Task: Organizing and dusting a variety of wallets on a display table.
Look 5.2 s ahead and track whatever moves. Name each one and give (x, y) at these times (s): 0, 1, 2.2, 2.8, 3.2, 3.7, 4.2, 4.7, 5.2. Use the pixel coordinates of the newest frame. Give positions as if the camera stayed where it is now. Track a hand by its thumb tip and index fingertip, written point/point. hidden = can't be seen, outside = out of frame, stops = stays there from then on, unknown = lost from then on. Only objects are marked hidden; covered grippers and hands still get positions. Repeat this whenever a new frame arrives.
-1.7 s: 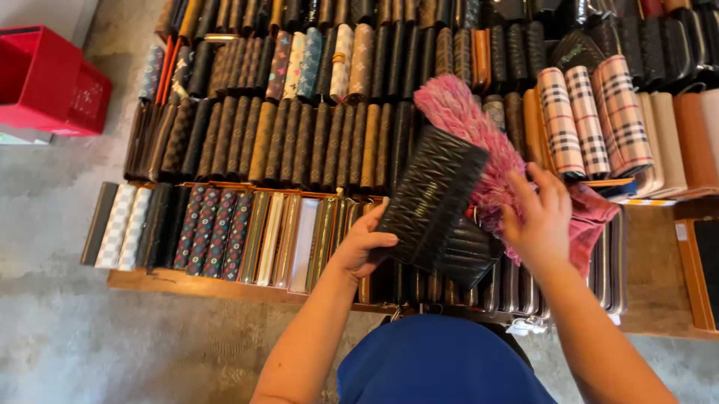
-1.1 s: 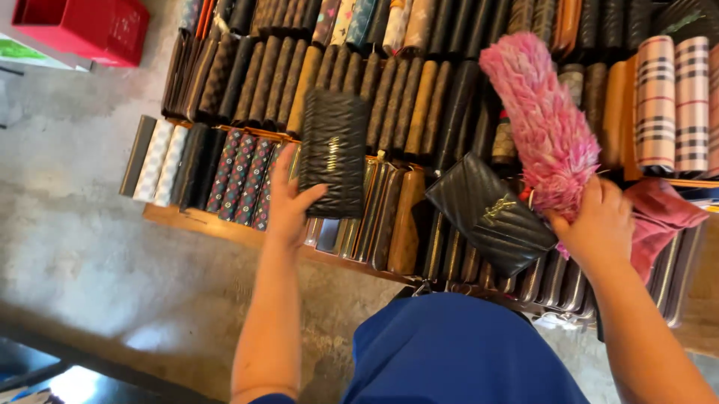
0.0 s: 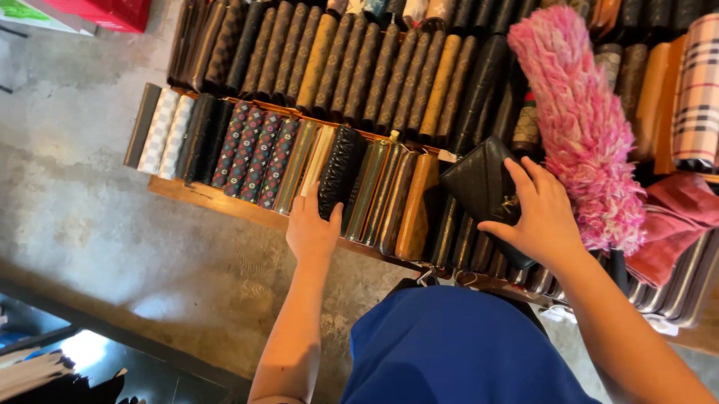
black ruched leather wallet: (340, 171) (353, 178) (355, 203) stops
black chevron YSL wallet: (491, 200) (495, 194) (445, 202) (455, 192) (526, 177) (554, 171) (682, 238) (503, 169) outside
pink fluffy duster: (577, 132) (577, 132) (577, 132) (533, 92) outside (603, 134) (678, 166) (574, 95) (561, 99)
left hand: (340, 206)/(315, 186) (346, 218)/(332, 183) (447, 186)/(433, 180) (434, 178)/(419, 170) (506, 163)/(477, 139) (528, 200)/(469, 153) (595, 219)/(573, 181) (484, 191)/(432, 152) (702, 257)/(668, 157)
right hand: (485, 227)/(508, 159) (478, 221)/(513, 151) (522, 209)/(547, 174) (561, 255)/(583, 207) (691, 206)/outside (625, 220)/(633, 174) (702, 275)/(717, 229) (594, 205)/(613, 166) outside

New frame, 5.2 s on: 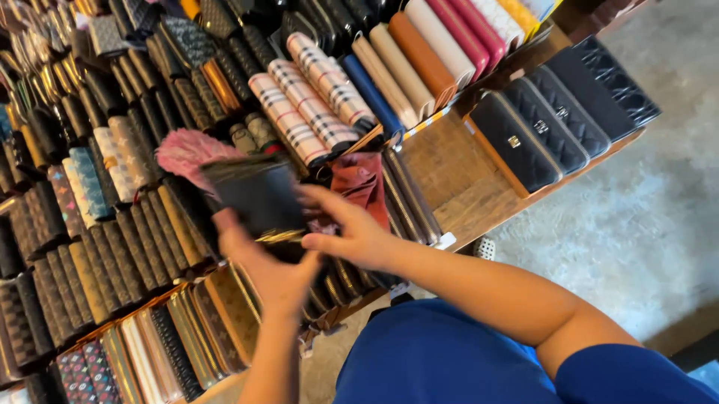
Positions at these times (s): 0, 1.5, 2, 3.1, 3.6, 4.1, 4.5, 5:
black chevron YSL wallet: (258, 202) (630, 54) (679, 35) (590, 118) (605, 106) (551, 114) (619, 60) (716, 61)
black patent Dior wallet: (618, 81) (618, 81) (609, 62) (610, 35) (551, 23) (410, 70) (417, 67) (417, 67)
plain black wallet: (591, 94) (591, 94) (591, 94) (591, 94) (591, 94) (591, 94) (579, 105) (567, 116)
left hand: (327, 242)/(229, 215) (569, 76)/(596, 24) (609, 47)/(650, 3) (563, 136)/(535, 107) (594, 48)/(528, 58) (420, 78)/(380, 85) (532, 72)/(532, 42) (584, 96)/(577, 100)
right hand: (300, 247)/(296, 187) (611, 97)/(621, 80) (607, 107)/(608, 96) (633, 46)/(624, 29) (601, 43)/(587, 37) (566, 145)/(555, 82) (610, 88)/(614, 51) outside/(682, 85)

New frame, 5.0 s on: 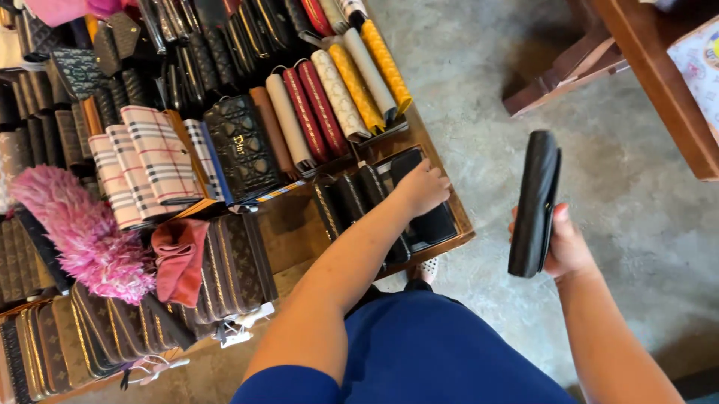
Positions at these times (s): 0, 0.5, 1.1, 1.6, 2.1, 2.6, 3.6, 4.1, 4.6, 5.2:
black chevron YSL wallet: (535, 203) (513, 211) (455, 185) (450, 183) (457, 183) (461, 186) (454, 186) (452, 187) (462, 188) (452, 180)
black patent Dior wallet: (243, 148) (243, 148) (243, 148) (243, 148) (243, 148) (243, 148) (246, 126) (391, 175) (415, 201) (411, 211)
plain black wallet: (425, 208) (421, 207) (408, 209) (411, 212) (426, 206) (436, 206) (435, 200) stops
left hand: (439, 193)/(437, 195) (437, 191)/(440, 191) (415, 201)/(417, 205) (428, 201)/(424, 204) (441, 197)/(439, 205) (440, 200)/(443, 199) (297, 154)/(243, 113) (420, 197)/(367, 148) (431, 214)/(394, 186) (420, 185)/(404, 142)
right hand: (569, 210)/(520, 211) (531, 212)/(519, 210) (447, 196)/(473, 171) (445, 195)/(471, 169) (447, 200)/(460, 171) (446, 207)/(450, 171) (430, 214)/(466, 153) (433, 212)/(466, 152) (453, 208)/(469, 164) (428, 239)/(453, 182)

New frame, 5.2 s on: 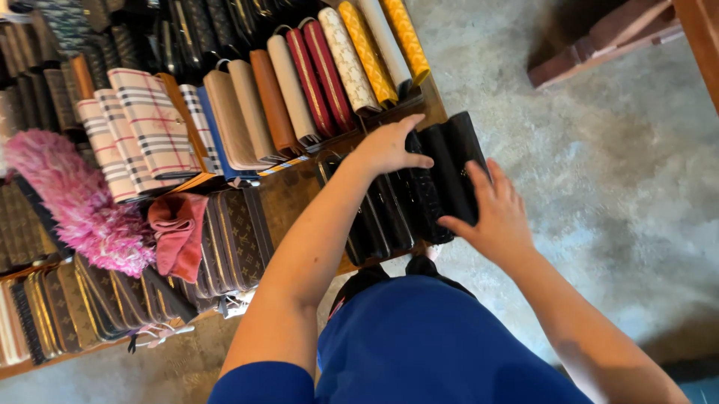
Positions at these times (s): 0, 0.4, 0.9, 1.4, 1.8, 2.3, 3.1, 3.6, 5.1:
black chevron YSL wallet: (469, 160) (468, 167) (482, 173) (481, 173) (474, 172) (476, 169) hidden hidden hidden
orange tray of black quilted wallets: (388, 208) (388, 208) (388, 208) (388, 208) (397, 201) (402, 198) (371, 190) stops
pair of beige plaid wallets: (115, 146) (115, 146) (115, 146) (115, 146) (115, 146) (115, 146) (115, 146) (115, 146) outside
beige plaid wallet: (154, 123) (154, 123) (154, 123) (154, 123) (154, 123) (154, 123) (154, 123) (154, 123) outside
orange box with white interior: (191, 168) (191, 168) (191, 168) (191, 168) (191, 168) (191, 168) (191, 168) (191, 168) outside
left hand: (434, 163)/(419, 115) (437, 161)/(415, 131) (439, 145)/(429, 134) (359, 194)/(307, 166) (380, 200)/(333, 177) (383, 199)/(339, 178) (142, 252)/(116, 238) (72, 239)/(43, 224) outside
right hand: (439, 222)/(470, 162) (422, 233)/(456, 173) (509, 198)/(508, 194) (489, 184)/(486, 167) (466, 198)/(475, 166) (467, 196)/(475, 165) (371, 148)/(373, 109) (151, 159)/(177, 119) outside/(2, 259)

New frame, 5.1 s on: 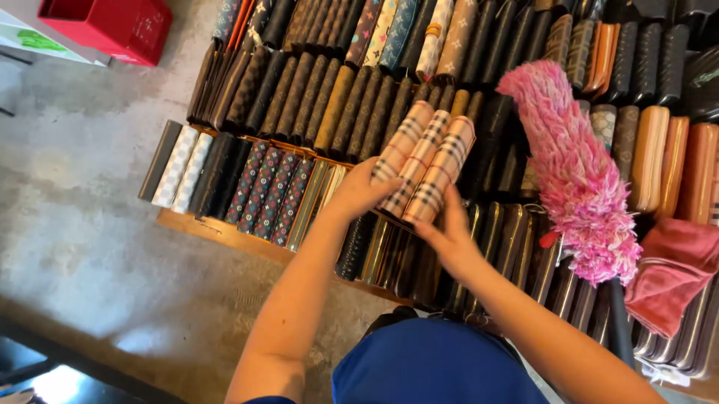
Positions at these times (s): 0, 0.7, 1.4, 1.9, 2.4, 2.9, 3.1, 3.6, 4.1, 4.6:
pink fluffy duster: (573, 171) (573, 171) (573, 171) (578, 167) (550, 187) (582, 198) (565, 265) (551, 235) (563, 146) (468, 150)
pair of beige plaid wallets: (409, 159) (386, 136) (348, 105) (348, 115) stops
beige plaid wallet: (440, 171) (435, 171) (409, 93) stops
orange box with white interior: (410, 213) (409, 185) (409, 185) (429, 175) (440, 204) (530, 234) (544, 220) (529, 250) (367, 173) (337, 135)
left hand: (405, 187)/(390, 164) (376, 157)/(348, 132) (350, 141)/(325, 115) (381, 189)/(391, 175) (376, 195)/(382, 172) (443, 228)/(447, 188) (436, 240)/(437, 199) (444, 236)/(438, 205) (348, 211)/(335, 198) (355, 175)/(373, 167)
right hand: (418, 229)/(450, 187) (462, 157)/(453, 140) (468, 134)/(480, 104) (592, 267)/(651, 230) (673, 314)/(683, 276) (703, 312)/(708, 278) (718, 351)/(686, 328) (683, 353)/(671, 305) (593, 316)/(613, 291) (517, 248)/(524, 219)

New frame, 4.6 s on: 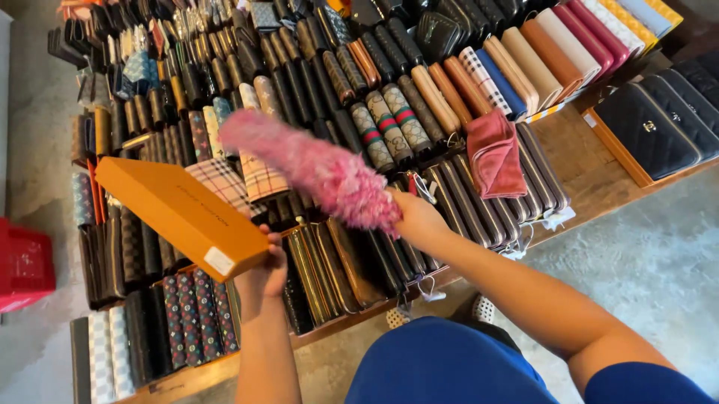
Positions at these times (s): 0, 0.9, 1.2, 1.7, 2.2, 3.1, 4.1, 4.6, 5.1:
pink fluffy duster: (312, 171) (283, 208) (283, 208) (283, 208) (283, 208) (283, 208) (283, 208) (283, 208) (308, 199)
red cleaning cloth: (494, 155) (532, 146) (704, 138) (638, 158) (587, 141) (642, 242) (675, 261) (588, 181) (438, 89)
orange box with white interior: (183, 217) (361, 164) (450, 149) (481, 160) (469, 175) (593, 161) (587, 155) (589, 149) hidden
left hand: (240, 240)/(249, 225) (347, 211)/(341, 203) (433, 200)/(429, 190) (467, 209)/(458, 199) (454, 216)/(446, 209) (585, 198)/(556, 184) (602, 209)/(560, 187) (583, 218)/(576, 190) (345, 235)/(315, 210)
right hand: (386, 217)/(380, 193) (533, 149)/(537, 140) (687, 141)/(691, 133) (649, 164)/(652, 149) (533, 157)/(551, 129) (655, 235)/(641, 236) (690, 256)/(674, 260) (588, 178)/(565, 177) (470, 83)/(452, 77)

